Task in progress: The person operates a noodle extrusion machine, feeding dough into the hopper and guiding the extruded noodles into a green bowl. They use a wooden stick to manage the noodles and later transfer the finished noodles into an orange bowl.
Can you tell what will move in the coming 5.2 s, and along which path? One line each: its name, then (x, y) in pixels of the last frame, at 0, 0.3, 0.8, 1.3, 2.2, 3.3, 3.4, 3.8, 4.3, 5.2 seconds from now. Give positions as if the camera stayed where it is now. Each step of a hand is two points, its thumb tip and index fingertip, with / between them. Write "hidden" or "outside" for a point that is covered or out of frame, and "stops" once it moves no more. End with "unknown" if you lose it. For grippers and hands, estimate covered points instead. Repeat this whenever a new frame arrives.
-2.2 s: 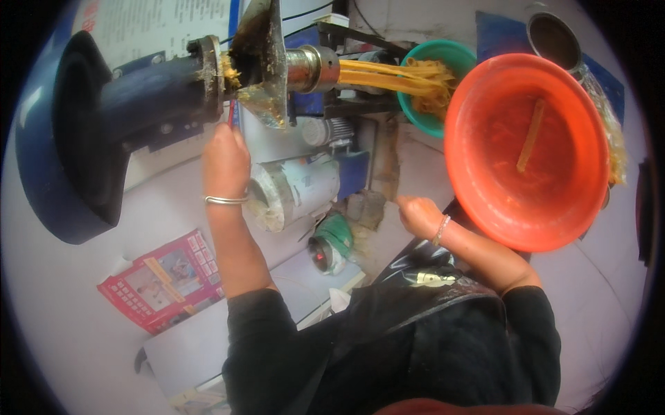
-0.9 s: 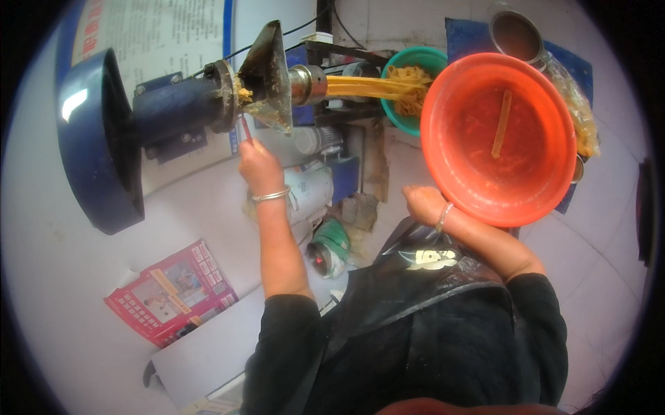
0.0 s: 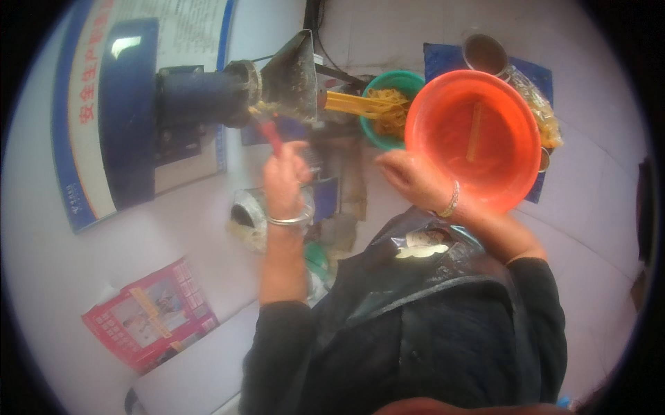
red-handled scraper: (269, 131) (324, 124) (338, 48) (273, 45) (262, 57) (259, 67) (257, 72) (263, 67) (255, 68) (256, 68)
left hand: (287, 147)/(303, 148) (342, 133)/(354, 109) (386, 184)/(394, 169) (378, 261)/(385, 261) (394, 265)/(398, 264) (402, 271)/(405, 273) (401, 269)/(404, 271) (398, 269)/(403, 270) (401, 268)/(405, 269) (406, 280)/(407, 268)
right hand: (384, 175)/(380, 168) (364, 162)/(354, 136) (367, 28)/(356, 28) (269, 38)/(279, 40) (259, 35)/(258, 42) (263, 52)/(263, 58) (259, 56)/(259, 61) (264, 47)/(269, 51) (251, 49)/(256, 52) (254, 55)/(257, 60)

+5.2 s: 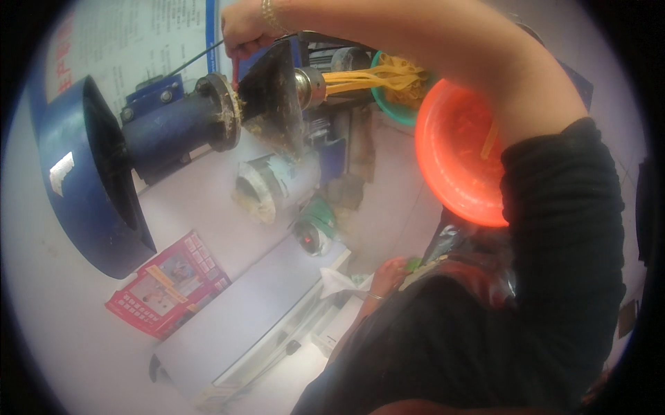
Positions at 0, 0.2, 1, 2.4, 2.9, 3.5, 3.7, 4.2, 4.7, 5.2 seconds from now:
red-handled scraper: (235, 68) (239, 68) (253, 98) (251, 131) (376, 191) (466, 210) (482, 197) (496, 192) (493, 186) (480, 189)
left hand: (400, 272)/(403, 260) (399, 267)/(401, 257) (405, 248)/(412, 243) (401, 220)/(407, 216) (368, 211)/(383, 190) (429, 211)/(431, 217) (398, 228)/(399, 231) (241, 141)/(226, 116) (344, 144)/(346, 137) (313, 96)/(321, 90)
right hand: (231, 52)/(236, 58) (237, 38)/(244, 38) (285, 96)/(273, 92) (271, 126)/(245, 128) (402, 207)/(396, 192) (492, 216)/(486, 214) (507, 207)/(501, 203) (517, 199)/(512, 202) (512, 192)/(507, 192) (496, 193)/(493, 195)

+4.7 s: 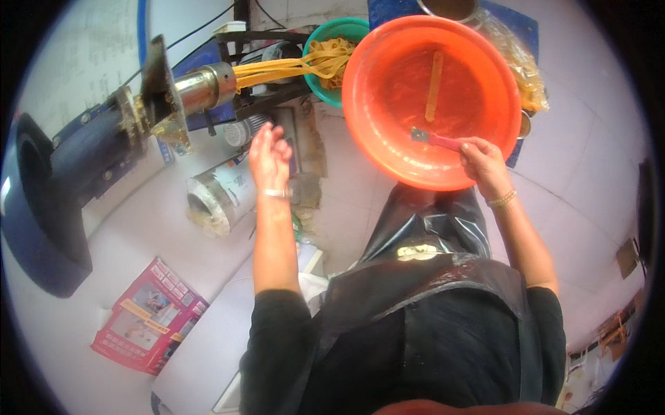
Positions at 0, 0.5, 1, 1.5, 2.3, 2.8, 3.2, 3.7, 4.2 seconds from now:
red-handled scraper: (441, 141) (433, 152) (436, 147) (444, 111) (471, 100) (531, 93) hidden hidden hidden
left hand: (264, 132)/(266, 125) (231, 92)/(237, 84) (308, 112)/(311, 111) (335, 227)/(338, 216) (246, 206)/(263, 212) (326, 169)/(344, 147) (345, 174)/(339, 167) (325, 182)/(315, 176) (331, 183)/(332, 184)
right hand: (465, 143)/(459, 145) (448, 150)/(445, 153) (448, 150)/(444, 150) (461, 136)/(453, 134) (488, 141)/(480, 128) (540, 114)/(537, 112) (541, 100)/(537, 102) (539, 163)/(539, 171) (529, 152)/(529, 156)

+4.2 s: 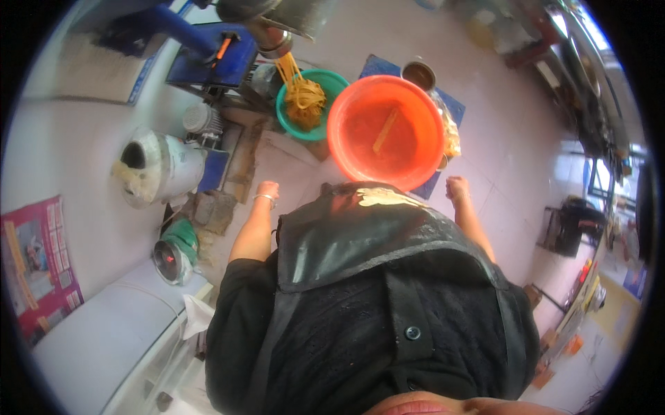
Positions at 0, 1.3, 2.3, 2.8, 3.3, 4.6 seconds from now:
flat wooden stick: (386, 131) (370, 129) (435, 108) hidden hidden hidden
left hand: (276, 184)/(276, 186) (319, 140)/(313, 132) (328, 148)/(325, 145) (331, 147)/(329, 143) (329, 146)/(326, 142) (278, 180)/(278, 183)
right hand: (446, 176)/(445, 179) (377, 149)/(378, 147) (409, 119)/(410, 117) (376, 113)/(376, 115) (351, 130)/(350, 132) (416, 113)/(410, 110)

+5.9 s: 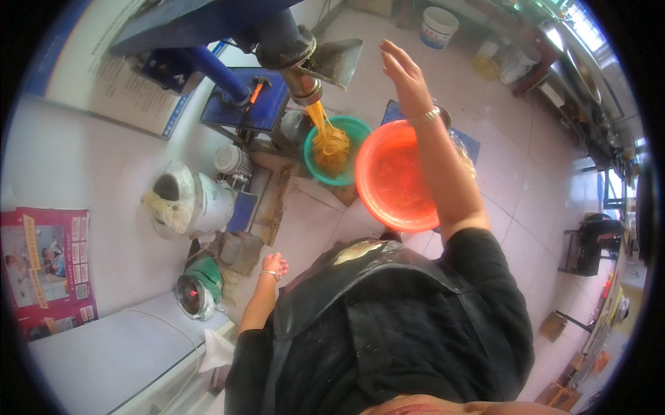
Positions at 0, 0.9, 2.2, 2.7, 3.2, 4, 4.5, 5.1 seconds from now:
left hand: (278, 252)/(279, 255) (290, 233)/(290, 235) (281, 241)/(283, 241) (293, 229)/(294, 232) (375, 210)/(373, 208) (497, 182)/(494, 181) (509, 136)/(506, 137) (485, 112)/(481, 115)
right hand: (389, 57)/(385, 47) (444, 196)/(444, 193) (441, 202)/(445, 201) (456, 261)/(458, 264) (475, 309)/(474, 311) (543, 262)/(542, 265) (554, 245)/(552, 250) (555, 122)/(553, 120)

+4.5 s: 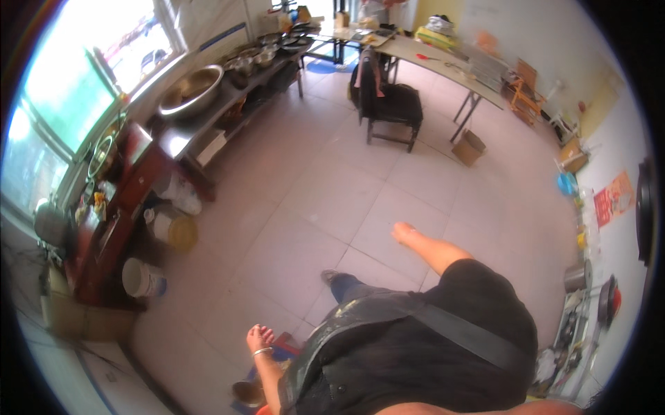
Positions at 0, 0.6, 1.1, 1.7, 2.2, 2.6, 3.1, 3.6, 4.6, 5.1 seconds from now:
left hand: (257, 325)/(258, 324) (234, 359)/(238, 358) (237, 390)/(239, 388) (232, 394)/(236, 391) (233, 411)/(236, 409) outside (225, 383)/(230, 378) (203, 389)/(208, 385) (201, 384)/(203, 378) (203, 384)/(205, 378)
right hand: (393, 235)/(398, 235) (235, 213)/(233, 212) (179, 260)/(181, 258) (140, 314)/(141, 310) (147, 379)/(148, 375) (174, 405)/(174, 403) outside outside outside outside

